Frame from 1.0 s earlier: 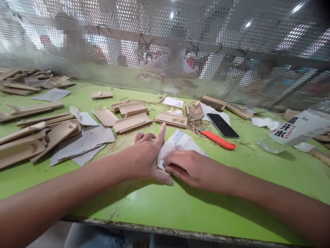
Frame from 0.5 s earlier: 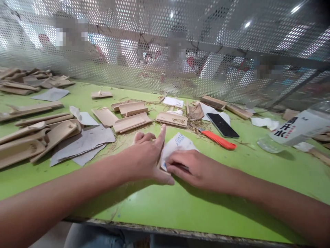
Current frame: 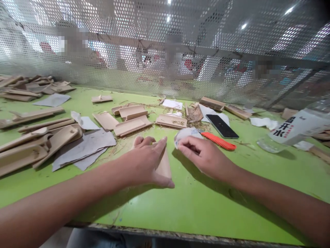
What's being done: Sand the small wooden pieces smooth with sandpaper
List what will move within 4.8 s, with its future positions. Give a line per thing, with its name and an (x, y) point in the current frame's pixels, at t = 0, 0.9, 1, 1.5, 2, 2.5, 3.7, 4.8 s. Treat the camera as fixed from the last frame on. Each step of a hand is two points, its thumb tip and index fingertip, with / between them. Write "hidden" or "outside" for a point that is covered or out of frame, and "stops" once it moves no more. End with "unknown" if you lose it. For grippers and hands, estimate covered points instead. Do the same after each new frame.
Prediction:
white printed sandpaper sheet: (188, 136) (189, 133) (189, 132) (212, 143) (194, 152) (191, 148) (170, 142) (173, 142)
small curved wooden piece: (164, 165) (164, 167) (162, 168) (172, 161) (171, 169) (173, 173) (169, 172) (169, 173)
left hand: (175, 186)/(166, 138) (170, 152)/(169, 146) (171, 157)/(170, 152) (172, 151)/(165, 156) (167, 162)/(162, 169) (153, 178)/(166, 176) (156, 172)/(162, 177) (152, 177)/(161, 179)
right hand: (179, 148)/(179, 153) (179, 143)/(181, 149) (180, 143)/(181, 147) (196, 133)/(195, 131) (192, 189)/(180, 153) (188, 169)/(195, 177) (157, 160)/(168, 169) (168, 163)/(179, 175)

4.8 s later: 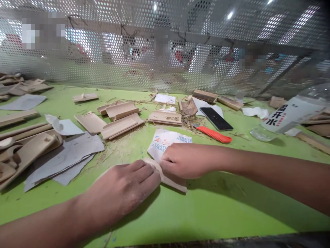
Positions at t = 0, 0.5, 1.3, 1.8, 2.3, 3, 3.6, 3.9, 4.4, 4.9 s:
white printed sandpaper sheet: (168, 143) (172, 145) (200, 156) (217, 145) stops
small curved wooden piece: (166, 177) (165, 177) (165, 178) (166, 178) (163, 167) (160, 167) (160, 167) (161, 153) (161, 159) (157, 166)
left hand: (147, 184)/(158, 185) (151, 182)/(156, 188) (150, 188)/(158, 185) (155, 192)/(164, 183) (155, 156)/(161, 161) (160, 162)/(163, 161) (157, 180)/(163, 153) (159, 166)/(159, 145) (159, 164)/(157, 157) (152, 150)/(141, 164)
right hand: (165, 165)/(177, 176) (169, 168)/(182, 180) (198, 171)/(218, 183) (173, 174)/(184, 181) (177, 162)/(176, 166) (170, 167)/(167, 174) (177, 163)/(165, 156) (180, 157)/(170, 142) (175, 166)/(167, 155) (170, 177)/(171, 186)

